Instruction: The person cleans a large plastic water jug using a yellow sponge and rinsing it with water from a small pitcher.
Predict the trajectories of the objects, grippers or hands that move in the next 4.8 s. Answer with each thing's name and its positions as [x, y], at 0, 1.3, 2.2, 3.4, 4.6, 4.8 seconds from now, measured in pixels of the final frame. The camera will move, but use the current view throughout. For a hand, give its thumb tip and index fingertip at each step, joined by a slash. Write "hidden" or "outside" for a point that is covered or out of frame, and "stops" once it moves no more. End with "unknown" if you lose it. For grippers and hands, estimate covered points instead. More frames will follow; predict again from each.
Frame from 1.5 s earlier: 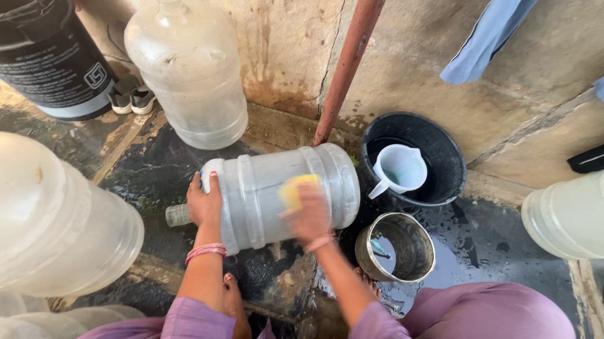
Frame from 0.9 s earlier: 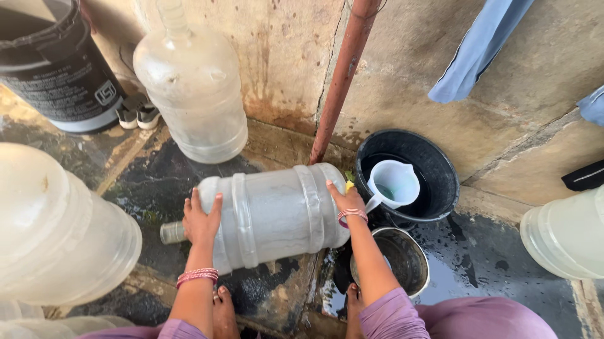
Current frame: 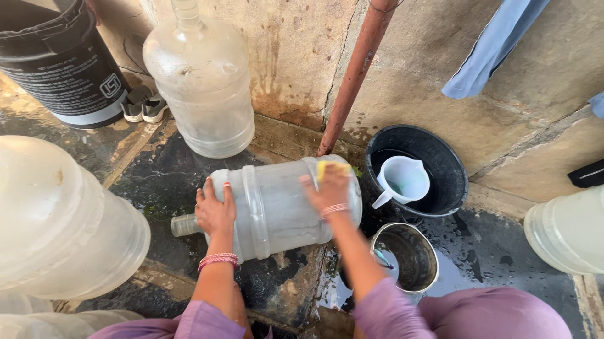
yellow sponge: [331, 170] [325, 190] [346, 186] [262, 173] [305, 197] [328, 167]
left hand: [227, 186]/[207, 178] [222, 180]/[210, 172] [222, 180]/[217, 171] [222, 183]/[215, 173] stops
right hand: [301, 177]/[331, 160] [306, 209]/[328, 183] [317, 201]/[345, 179] [239, 185]/[253, 167] [291, 229]/[298, 193] [299, 176]/[323, 157]

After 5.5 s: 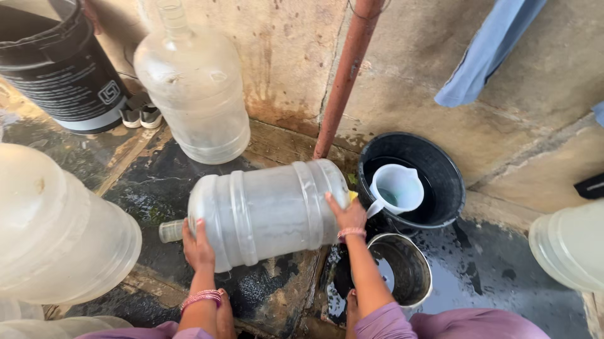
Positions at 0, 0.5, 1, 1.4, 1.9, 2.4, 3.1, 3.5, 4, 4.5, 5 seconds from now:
yellow sponge: [352, 197] [286, 186] [323, 189] [248, 216] [236, 190] [232, 179] [255, 202] [326, 191] [339, 198] [346, 183] [229, 201]
left hand: [200, 221]/[185, 219] [211, 198]/[190, 195] [211, 193]/[194, 189] [209, 194]/[196, 189] [208, 196]/[197, 190] [210, 193]/[198, 188] [211, 193]/[198, 187] [207, 192]/[196, 188] [178, 216]/[179, 213] [210, 203]/[189, 202] [207, 198]/[189, 196]
right hand: [325, 197]/[349, 202] [255, 203]/[278, 182] [297, 210]/[322, 186] [227, 258]/[241, 215] [227, 212]/[228, 189] [223, 189]/[225, 178] [232, 229]/[248, 200] [303, 205]/[325, 184] [311, 217]/[343, 197] [328, 182]/[346, 188] [208, 229]/[216, 199]

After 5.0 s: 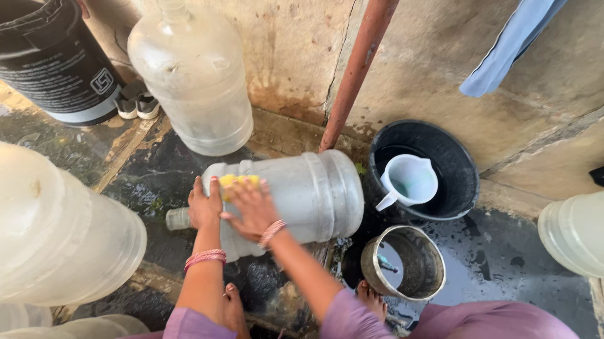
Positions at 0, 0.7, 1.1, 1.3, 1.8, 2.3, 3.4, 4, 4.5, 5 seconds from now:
yellow sponge: [239, 185] [243, 216] [364, 191] [365, 187] [241, 182] [239, 161] [338, 190] [364, 174] [276, 192] [244, 174]
left hand: [215, 181]/[195, 179] [217, 179]/[202, 175] [187, 205]/[195, 195] [212, 201]/[191, 195] [212, 188]/[197, 182] [214, 188]/[200, 181] [207, 182]/[195, 180] [215, 202]/[198, 209] [214, 196]/[203, 184] [216, 194]/[206, 183]
right hand: [218, 214]/[225, 183] [230, 256]/[237, 216] [340, 198]/[358, 190] [340, 189]/[363, 191] [228, 207]/[245, 177] [228, 175]/[238, 167] [321, 208]/[340, 190] [344, 178]/[370, 175] [268, 210]/[284, 185] [235, 179]/[247, 159]

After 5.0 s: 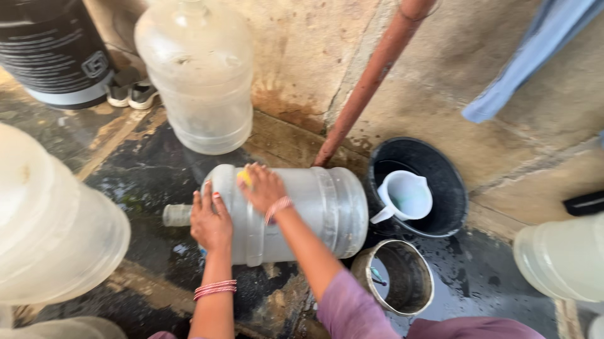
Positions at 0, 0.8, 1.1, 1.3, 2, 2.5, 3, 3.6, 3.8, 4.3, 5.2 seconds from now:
yellow sponge: [245, 177] [259, 161] [259, 190] [272, 224] [391, 220] [338, 202] [403, 214] [371, 226] [427, 225] [429, 195] [265, 228]
left hand: [216, 196]/[205, 183] [216, 195]/[207, 183] [216, 192]/[207, 181] [216, 191]/[207, 181] [208, 216]/[196, 225] [225, 194]/[187, 191] [228, 187]/[195, 184] [220, 186]/[189, 185] [201, 213]/[189, 204] [215, 200]/[181, 197] [213, 194]/[190, 191]
right hand: [237, 181]/[248, 161] [258, 166]/[262, 162] [251, 220]/[264, 194] [262, 251]/[276, 221] [357, 194]/[362, 197] [293, 197]/[310, 179] [336, 203]/[365, 183] [308, 230]/[334, 206] [344, 212]/[365, 201] [329, 177]/[353, 169] [238, 263]/[254, 225]

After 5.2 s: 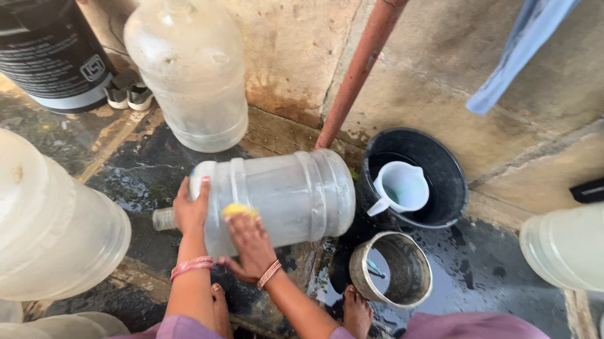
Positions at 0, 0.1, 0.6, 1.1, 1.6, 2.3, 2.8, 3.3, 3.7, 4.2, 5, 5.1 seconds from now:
large translucent plastic water jug with blue lettering: [269, 202] [268, 206] [265, 195] [246, 202] [262, 204] [275, 196] [254, 193] [235, 185] [261, 186] [256, 189] [347, 92] [350, 106]
yellow sponge: [239, 213] [240, 215] [288, 186] [292, 131] [321, 162] [320, 222] [320, 240] [333, 265] [350, 297] stops
left hand: [204, 183]/[182, 180] [183, 192]/[167, 206] [160, 180]/[165, 181] [251, 140]/[239, 122] [287, 159]/[272, 121] [285, 160]/[257, 132] [282, 143]/[249, 116] [213, 157]/[189, 101] [195, 314]/[155, 266] [288, 198]/[266, 136] [166, 113]/[165, 102] [160, 112]/[169, 103]
right hand: [228, 251]/[244, 214] [229, 254]/[237, 216] [278, 206]/[292, 180] [290, 124]/[279, 123] [294, 171]/[303, 137] [218, 229]/[229, 185] [306, 230]/[316, 218] [333, 195]/[312, 187] [363, 191]/[327, 171] [330, 206]/[309, 197] outside outside

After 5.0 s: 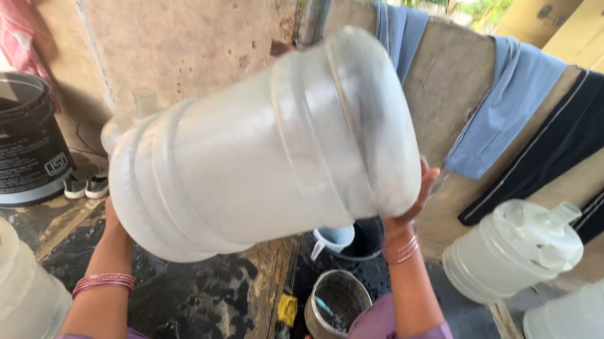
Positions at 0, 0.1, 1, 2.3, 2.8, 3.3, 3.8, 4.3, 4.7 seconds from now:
large translucent plastic water jug with blue lettering: [264, 155] [269, 163] [293, 142] [277, 151] [257, 239] [295, 140] [268, 207] [269, 139] [262, 170]
left hand: [140, 184]/[138, 178] [135, 184]/[141, 179] [126, 156]/[121, 143] [97, 148]/[97, 152] [139, 207]/[128, 237] [117, 145]/[115, 144] [132, 177]/[136, 199] [87, 145]/[88, 142] [106, 153]/[113, 164]
right hand: [440, 173]/[409, 151] [436, 179]/[402, 160] [435, 181]/[409, 161] [375, 166]/[372, 166] [336, 192]/[338, 210] [380, 160]/[373, 164] [351, 174]/[351, 187] [397, 173]/[367, 155] [381, 170]/[363, 161]

